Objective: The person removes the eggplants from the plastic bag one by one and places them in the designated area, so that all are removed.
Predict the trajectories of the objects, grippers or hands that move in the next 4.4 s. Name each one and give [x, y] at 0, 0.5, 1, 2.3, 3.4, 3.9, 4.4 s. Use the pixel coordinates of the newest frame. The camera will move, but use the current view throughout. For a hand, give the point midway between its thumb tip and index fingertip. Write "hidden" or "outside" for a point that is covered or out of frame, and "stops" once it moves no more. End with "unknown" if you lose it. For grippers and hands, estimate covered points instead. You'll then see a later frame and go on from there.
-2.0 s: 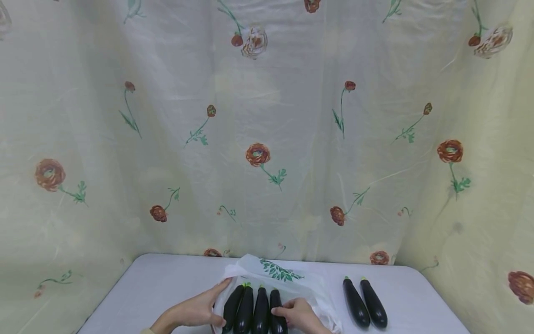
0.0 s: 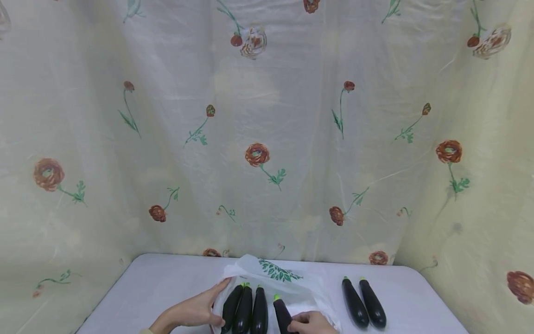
dark purple eggplant: [284, 317] [285, 317] hidden [352, 300] [381, 294] [386, 296] [391, 300]

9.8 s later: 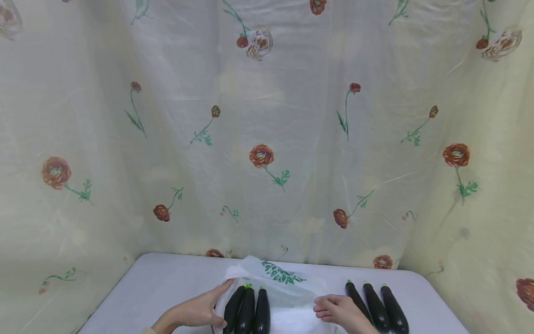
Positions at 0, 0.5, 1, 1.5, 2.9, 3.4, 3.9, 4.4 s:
right hand: [320, 292] [299, 296] [287, 297] [281, 298] [270, 301] [271, 303] stops

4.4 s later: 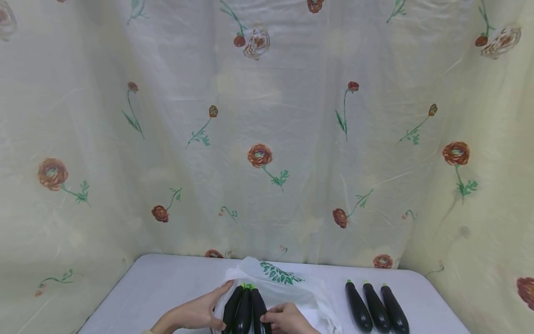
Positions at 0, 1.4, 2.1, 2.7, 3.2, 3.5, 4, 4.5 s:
dark purple eggplant: [261, 313] [265, 319] [280, 318] [299, 312] [320, 304] [334, 298] [357, 288] [372, 284]
right hand: [272, 307] [279, 319] [293, 320] [308, 309] [327, 294] [343, 287] [363, 278] [376, 276]

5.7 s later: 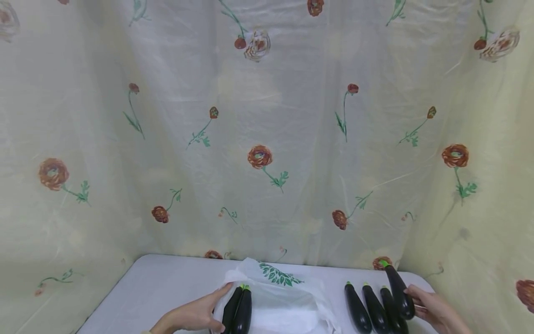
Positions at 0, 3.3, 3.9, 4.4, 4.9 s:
dark purple eggplant: [400, 292] hidden [411, 311] stops

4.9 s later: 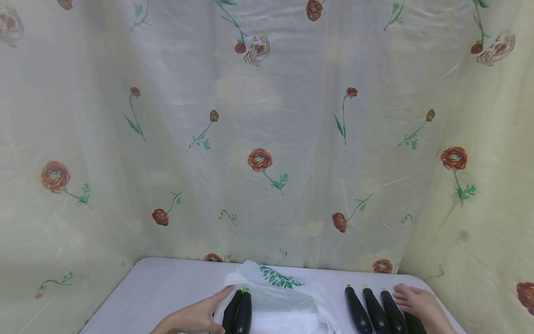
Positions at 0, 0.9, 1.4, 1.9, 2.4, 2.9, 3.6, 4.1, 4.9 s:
right hand: [393, 279] [359, 283] [336, 288] [308, 289] [288, 293] [274, 297] [263, 302] [256, 303] [253, 303]

